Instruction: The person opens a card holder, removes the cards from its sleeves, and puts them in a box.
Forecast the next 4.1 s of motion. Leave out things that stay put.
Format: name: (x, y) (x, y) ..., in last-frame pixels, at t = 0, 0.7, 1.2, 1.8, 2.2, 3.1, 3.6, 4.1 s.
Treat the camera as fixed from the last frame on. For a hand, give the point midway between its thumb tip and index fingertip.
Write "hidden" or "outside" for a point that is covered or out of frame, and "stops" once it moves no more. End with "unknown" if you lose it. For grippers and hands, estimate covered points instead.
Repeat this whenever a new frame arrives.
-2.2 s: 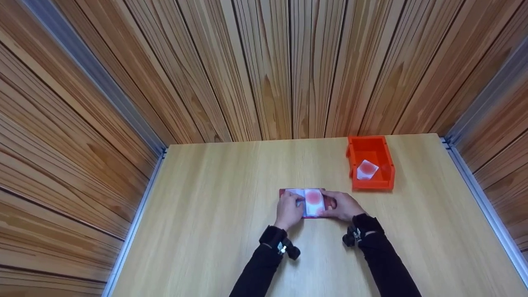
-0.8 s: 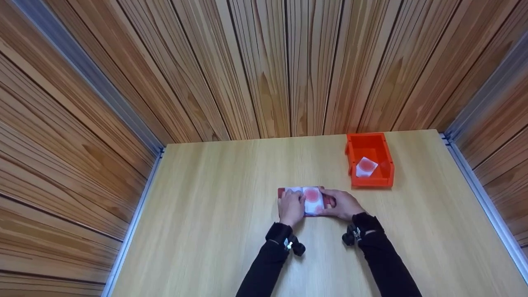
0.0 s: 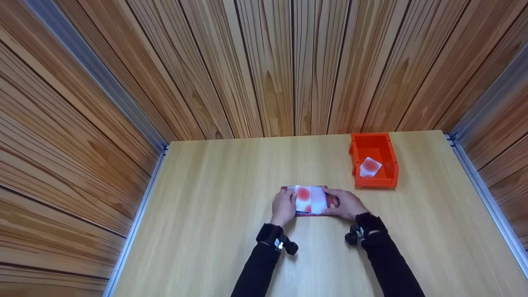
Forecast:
white card with red spots: (304, 200) (296, 197) (297, 197) (301, 193) (304, 189) (305, 188) stops
right hand: (326, 201) (326, 200) (326, 201) (326, 200) (326, 200) (327, 200) (324, 184) (316, 187)

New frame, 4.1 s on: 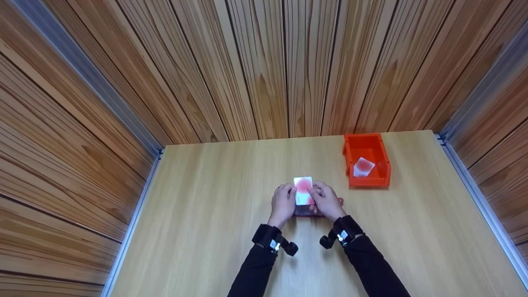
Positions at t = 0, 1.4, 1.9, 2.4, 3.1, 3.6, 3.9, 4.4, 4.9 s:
white card with red spots: (303, 191) (350, 161) (376, 160) (376, 165) (368, 163) (362, 167) stops
right hand: (311, 188) (358, 160) (385, 162) (385, 165) (376, 164) (374, 169) stops

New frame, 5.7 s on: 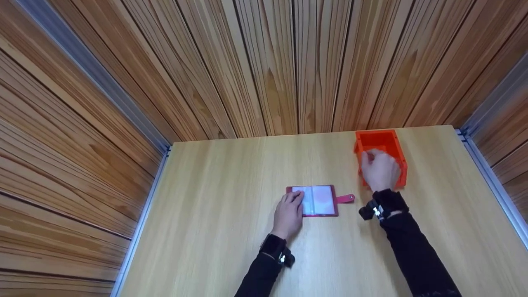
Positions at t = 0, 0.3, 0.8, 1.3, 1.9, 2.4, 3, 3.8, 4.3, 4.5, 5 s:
left hand: (306, 198) (306, 198) (307, 198) (306, 198) (304, 196) (299, 188) (305, 199) (305, 199) (305, 199) (308, 199) (316, 199)
right hand: (368, 154) (339, 183) (327, 200) (328, 204) (328, 199) (314, 201) (310, 206) (328, 201) stops

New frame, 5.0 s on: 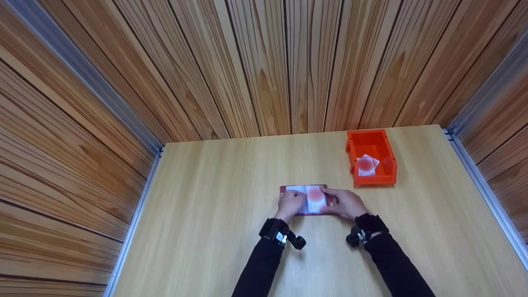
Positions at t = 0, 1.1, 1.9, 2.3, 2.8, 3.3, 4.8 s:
white card with red spots: (315, 199) (315, 199) (297, 198) (296, 197) (300, 185) (300, 186) (321, 178)
left hand: (308, 198) (311, 198) (294, 198) (292, 196) (295, 185) (296, 187) (300, 197)
right hand: (325, 200) (325, 199) (325, 200) (325, 200) (324, 200) (325, 198) (330, 171)

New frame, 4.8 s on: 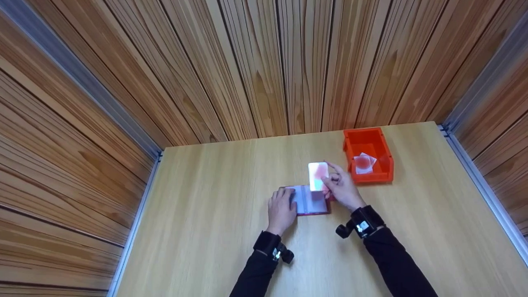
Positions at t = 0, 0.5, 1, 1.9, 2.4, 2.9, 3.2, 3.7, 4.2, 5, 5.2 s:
white card with red spots: (318, 177) (357, 156) (381, 150) (368, 160) (361, 160) stops
right hand: (327, 169) (368, 149) (391, 147) (380, 161) (372, 163) (369, 167) (368, 166) (341, 162) (320, 196) stops

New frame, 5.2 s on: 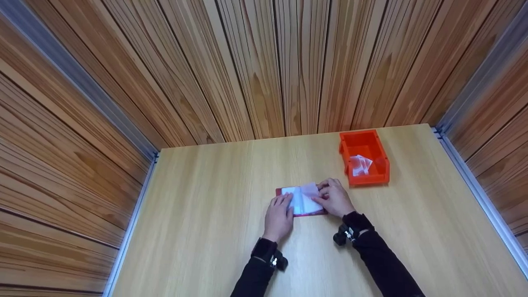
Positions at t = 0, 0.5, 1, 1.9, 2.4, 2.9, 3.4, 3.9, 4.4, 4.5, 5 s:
left hand: (296, 200) (289, 193) (292, 198) (292, 200) (292, 200) (306, 201) stops
right hand: (318, 200) (310, 194) (299, 204) (313, 200) (321, 200) stops

